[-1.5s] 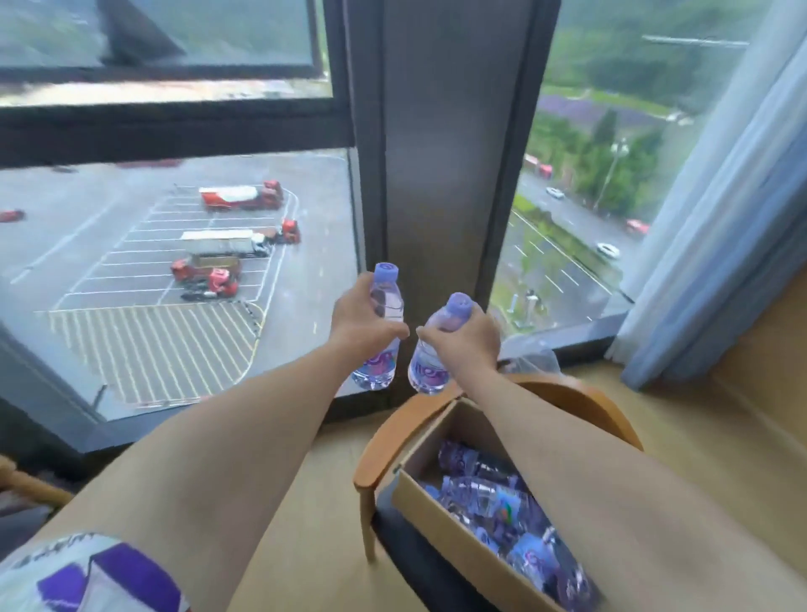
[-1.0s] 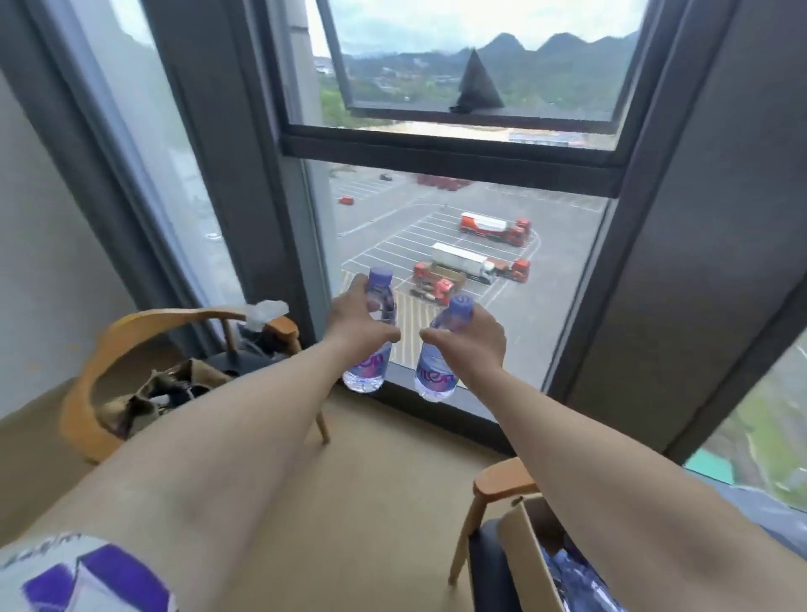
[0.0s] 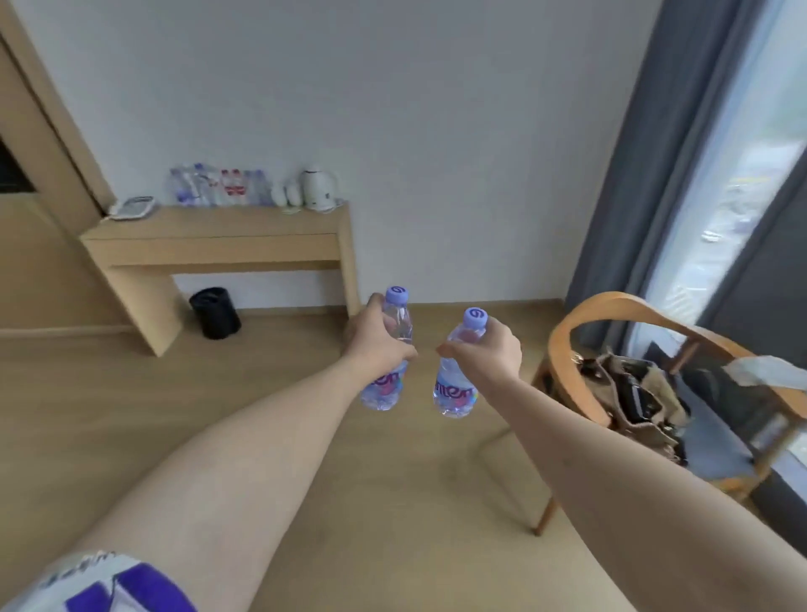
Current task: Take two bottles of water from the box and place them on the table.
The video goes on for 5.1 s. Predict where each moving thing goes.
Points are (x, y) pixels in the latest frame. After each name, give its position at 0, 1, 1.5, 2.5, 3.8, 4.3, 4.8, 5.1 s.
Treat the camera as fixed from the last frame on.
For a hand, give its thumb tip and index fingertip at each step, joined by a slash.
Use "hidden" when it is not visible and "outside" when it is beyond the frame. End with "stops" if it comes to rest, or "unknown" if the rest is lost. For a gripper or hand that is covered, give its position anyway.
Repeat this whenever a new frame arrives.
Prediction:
purple-capped water bottle: (390, 350) (176, 256) (120, 229) (115, 195) (161, 181) stops
purple-capped water bottle: (463, 363) (211, 237) (146, 210) (129, 179) (153, 169) (154, 170) (151, 170) (147, 171)
left hand: (416, 352)/(395, 315) (198, 258)/(174, 244) (144, 231)/(123, 219) (131, 194)/(117, 188) (169, 178)/(163, 179) stops
right hand: (444, 347)/(459, 340) (209, 254)/(218, 246) (155, 228)/(166, 221) (136, 194)/(146, 191) (165, 187)/(175, 185) (163, 189)/(177, 185) (161, 189)/(173, 187) (160, 190)/(169, 188)

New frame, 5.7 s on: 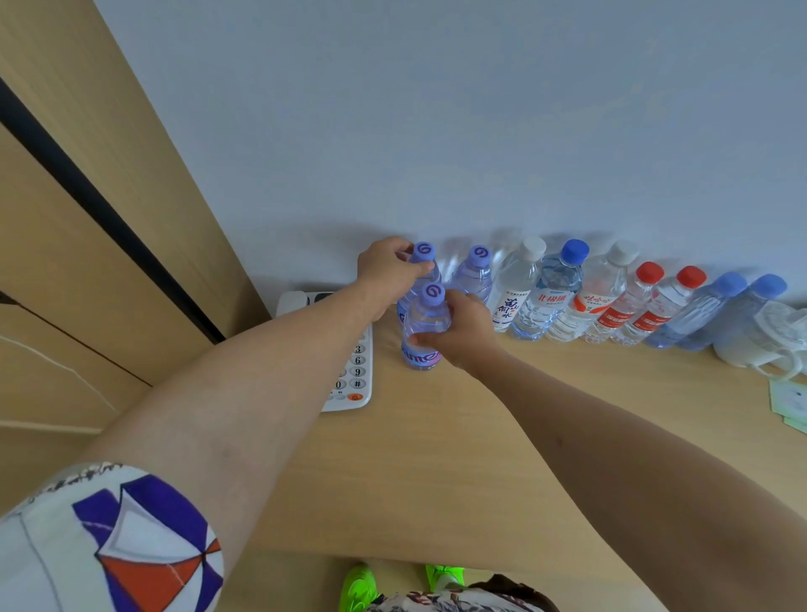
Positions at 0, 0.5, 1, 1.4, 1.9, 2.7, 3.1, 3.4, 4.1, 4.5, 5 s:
purple-capped water bottle: (426, 328) (418, 326) (419, 327) (421, 349) (421, 349) hidden hidden hidden hidden hidden hidden
left hand: (429, 264)/(419, 256) (428, 265)/(414, 258) (427, 266)/(414, 252) (434, 251)/(418, 223) (728, 429)/(707, 368) unknown
right hand: (411, 337)/(428, 303) (404, 341)/(419, 298) (408, 341)/(428, 301) (425, 332)/(462, 269) (676, 492)/(794, 431) unknown

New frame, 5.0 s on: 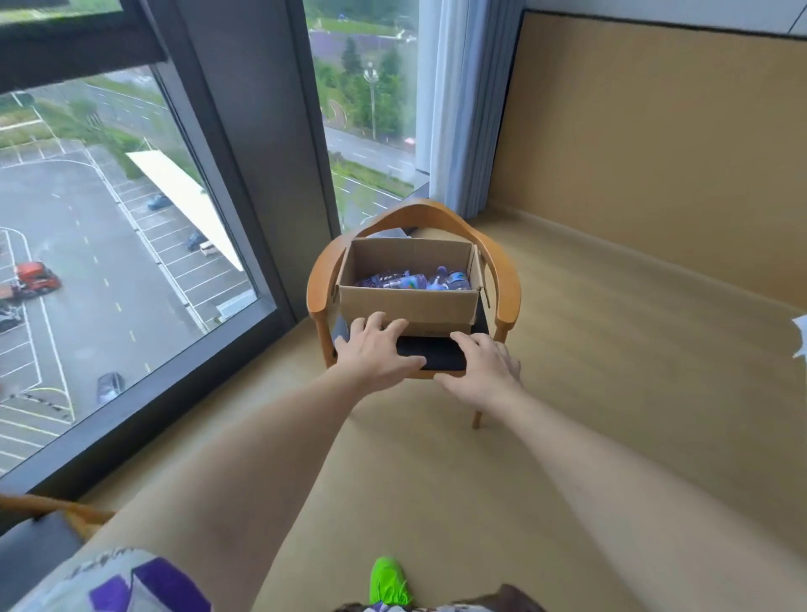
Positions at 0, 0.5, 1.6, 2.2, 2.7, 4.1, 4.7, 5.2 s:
purple-capped water bottle: (401, 283) (401, 283) (403, 291) (399, 271) (396, 269) (168, 411) hidden hidden
purple-capped water bottle: (439, 280) (439, 280) (439, 288) (434, 290) (432, 282) (210, 327) outside hidden
left hand: (422, 355)/(402, 321) (406, 279)/(392, 263) (392, 296)/(382, 290) (397, 262)/(387, 268) (410, 257)/(393, 266) (159, 379)/(130, 388) unknown
right hand: (434, 370)/(454, 332) (412, 286)/(428, 267) (423, 300)/(452, 286) (418, 290)/(446, 289) (419, 283)/(443, 281) (192, 351)/(181, 328) unknown

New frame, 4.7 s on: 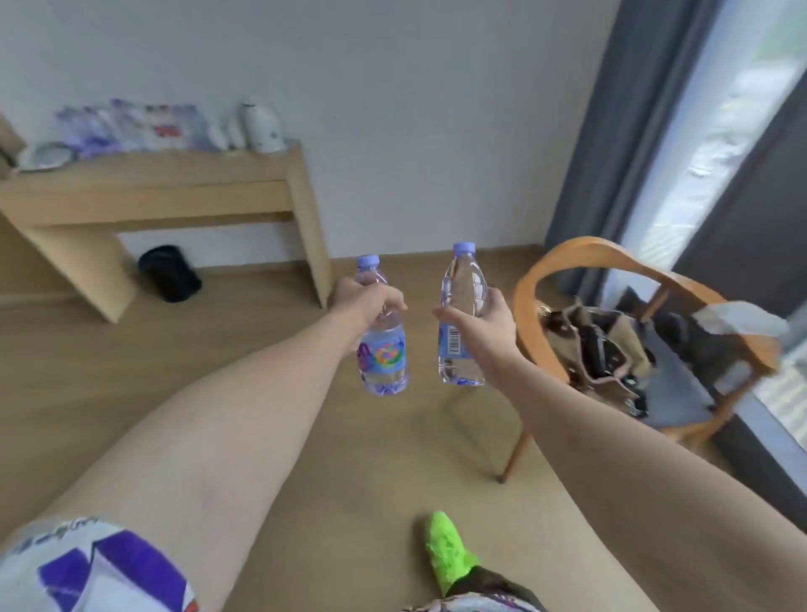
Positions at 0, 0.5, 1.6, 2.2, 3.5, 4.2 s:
purple-capped water bottle: (378, 327) (232, 256) (78, 180) (60, 145) (99, 128) (95, 127)
purple-capped water bottle: (463, 315) (298, 227) (127, 161) (103, 135) (121, 132) (119, 132)
left hand: (403, 306)/(389, 293) (249, 235)/(229, 227) (89, 154)/(75, 162) (63, 116)/(57, 131) (107, 113)/(101, 118) (100, 125)/(105, 121)
right hand: (436, 306)/(465, 292) (272, 222)/(292, 214) (103, 155)/(124, 152) (81, 131)/(102, 127) (109, 135)/(123, 124) (107, 132)/(121, 128)

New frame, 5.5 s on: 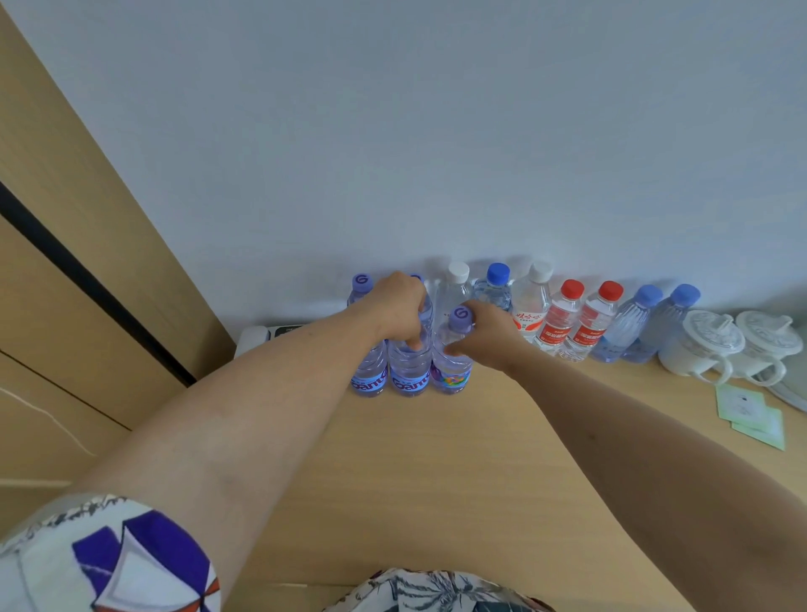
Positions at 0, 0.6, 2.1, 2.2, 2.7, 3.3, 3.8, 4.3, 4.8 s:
left hand: (418, 347)/(414, 319) (421, 352)/(413, 324) (440, 322)/(435, 284) (454, 326)/(450, 284) (717, 468)/(729, 408) outside unknown
right hand: (443, 349)/(458, 325) (450, 343)/(459, 323) (459, 361)/(481, 320) (473, 380)/(499, 329) (722, 501)/(806, 453) unknown

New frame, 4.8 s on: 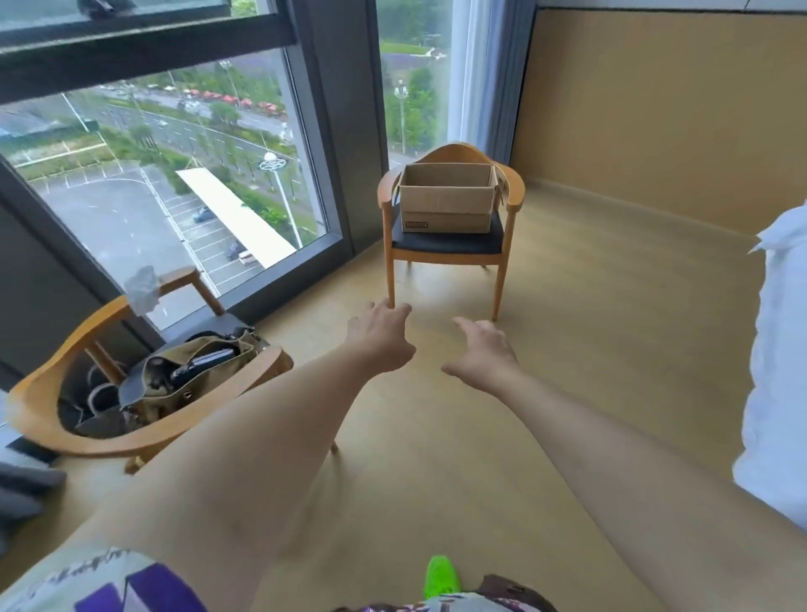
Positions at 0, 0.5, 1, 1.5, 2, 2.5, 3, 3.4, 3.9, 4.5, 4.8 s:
purple-capped water bottle: hidden hidden (429, 196) (429, 196) (429, 196) (429, 196) (428, 197) (427, 196) (431, 177) (389, 128) (336, 132)
purple-capped water bottle: hidden hidden hidden hidden (463, 204) (463, 204) (462, 206) (464, 206) (458, 184) (413, 133) (363, 128)
left hand: (409, 342)/(406, 308) (427, 253)/(427, 234) (421, 180)/(421, 170) (429, 157)/(427, 150) (432, 173)/(431, 170) (428, 193)/(429, 188) (427, 199)/(430, 194) (428, 198)/(428, 193) (434, 179)/(429, 173) (397, 124)/(388, 123) (346, 121)/(329, 126)
right hand: (441, 363)/(457, 317) (442, 265)/(455, 238) (434, 193)/(446, 175) (440, 168)/(449, 159) (450, 183)/(456, 182) (458, 207)/(459, 202) (463, 207)/(460, 207) (464, 209)/(460, 206) (453, 185)/(455, 180) (405, 133)/(411, 126) (353, 129)/(356, 118)

